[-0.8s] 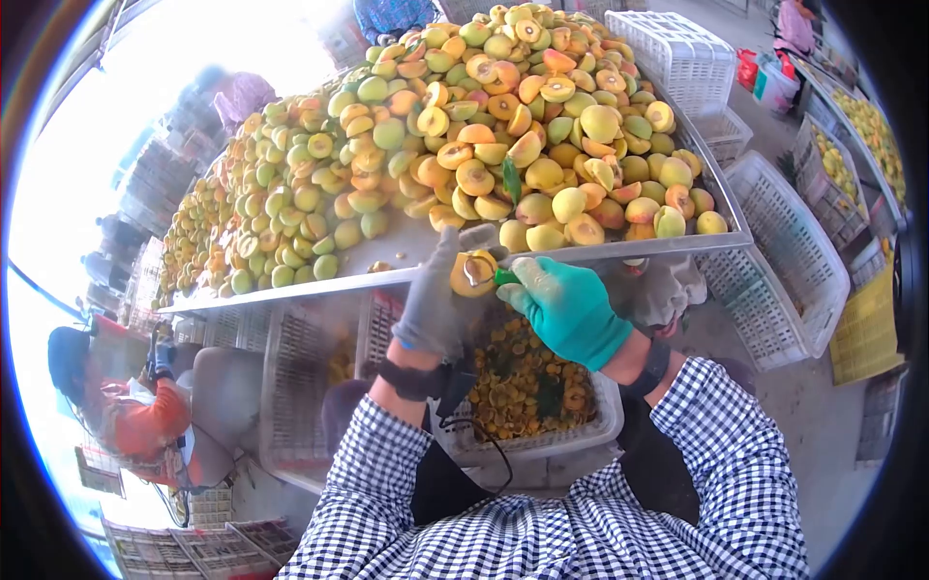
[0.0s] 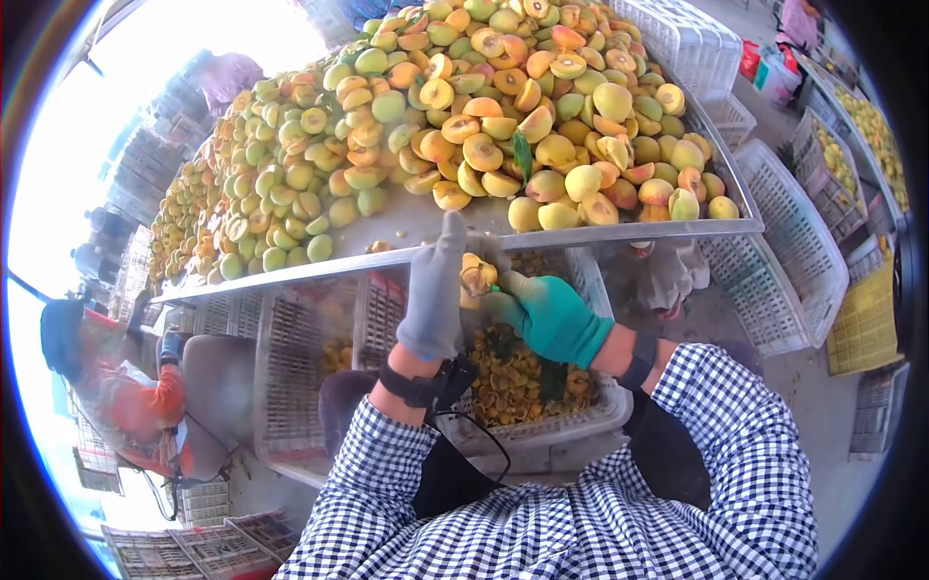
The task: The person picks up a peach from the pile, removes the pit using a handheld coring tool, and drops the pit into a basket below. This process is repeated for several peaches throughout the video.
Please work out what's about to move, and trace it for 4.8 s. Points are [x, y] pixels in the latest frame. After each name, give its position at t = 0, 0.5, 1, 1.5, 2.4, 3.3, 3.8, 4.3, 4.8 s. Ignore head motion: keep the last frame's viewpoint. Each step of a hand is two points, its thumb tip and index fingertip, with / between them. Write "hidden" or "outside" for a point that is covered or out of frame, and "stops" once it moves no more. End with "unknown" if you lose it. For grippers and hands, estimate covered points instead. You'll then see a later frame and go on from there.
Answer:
green-handled coring tool: [493, 290] [494, 347] [543, 254] [503, 277] [533, 317] [513, 266] [488, 299] [492, 338] [525, 298]
yellow peach half: [451, 196] [451, 196] [456, 191] [482, 270] hidden hidden hidden hidden hidden
yellow peach half: [470, 181] [470, 181] [470, 181] [470, 181] [470, 181] [493, 256] [475, 272] [490, 303] [462, 296]
peach pit: [473, 275] [478, 329] hidden hidden hidden hidden hidden hidden hidden
left hand: [454, 217]/[494, 256] [421, 279]/[408, 296] [460, 195]/[455, 189] [452, 222]/[494, 239] [399, 235]/[375, 215] [466, 208]/[494, 218] [451, 226]/[475, 242] [479, 246]/[509, 275] [464, 296]/[474, 275]
right hand: [487, 309]/[502, 297] [501, 344]/[529, 361] [546, 275]/[557, 261] [519, 290]/[528, 276] [547, 330]/[549, 319] [540, 267]/[544, 262] [478, 321]/[485, 311] [479, 386]/[497, 383] [519, 330]/[524, 310]

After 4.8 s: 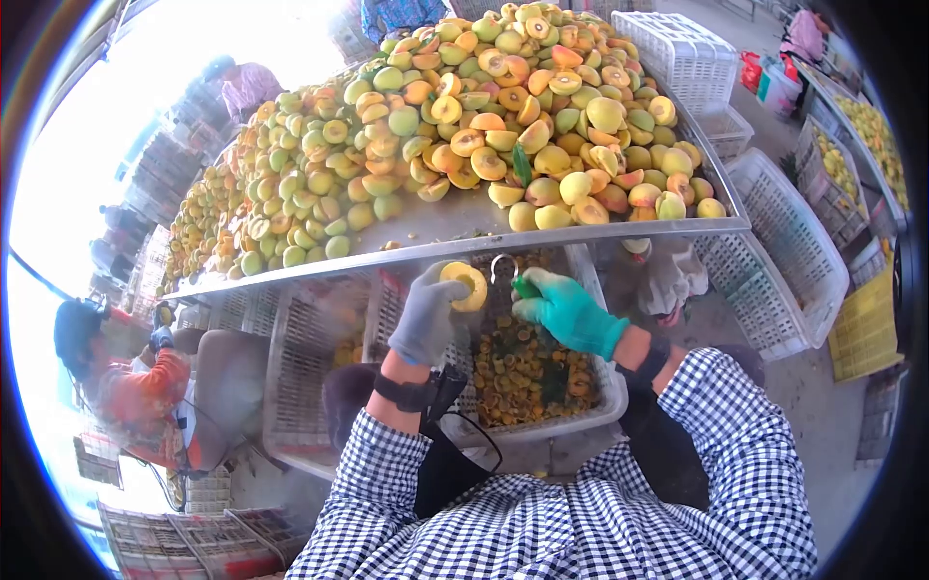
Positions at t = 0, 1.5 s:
green-handled coring tool: [518, 286] [537, 257]
yellow peach half: [433, 190] [456, 190]
left hand: [464, 283]/[474, 266] [453, 188]/[449, 187]
right hand: [513, 313]/[518, 298] [549, 271]/[549, 260]

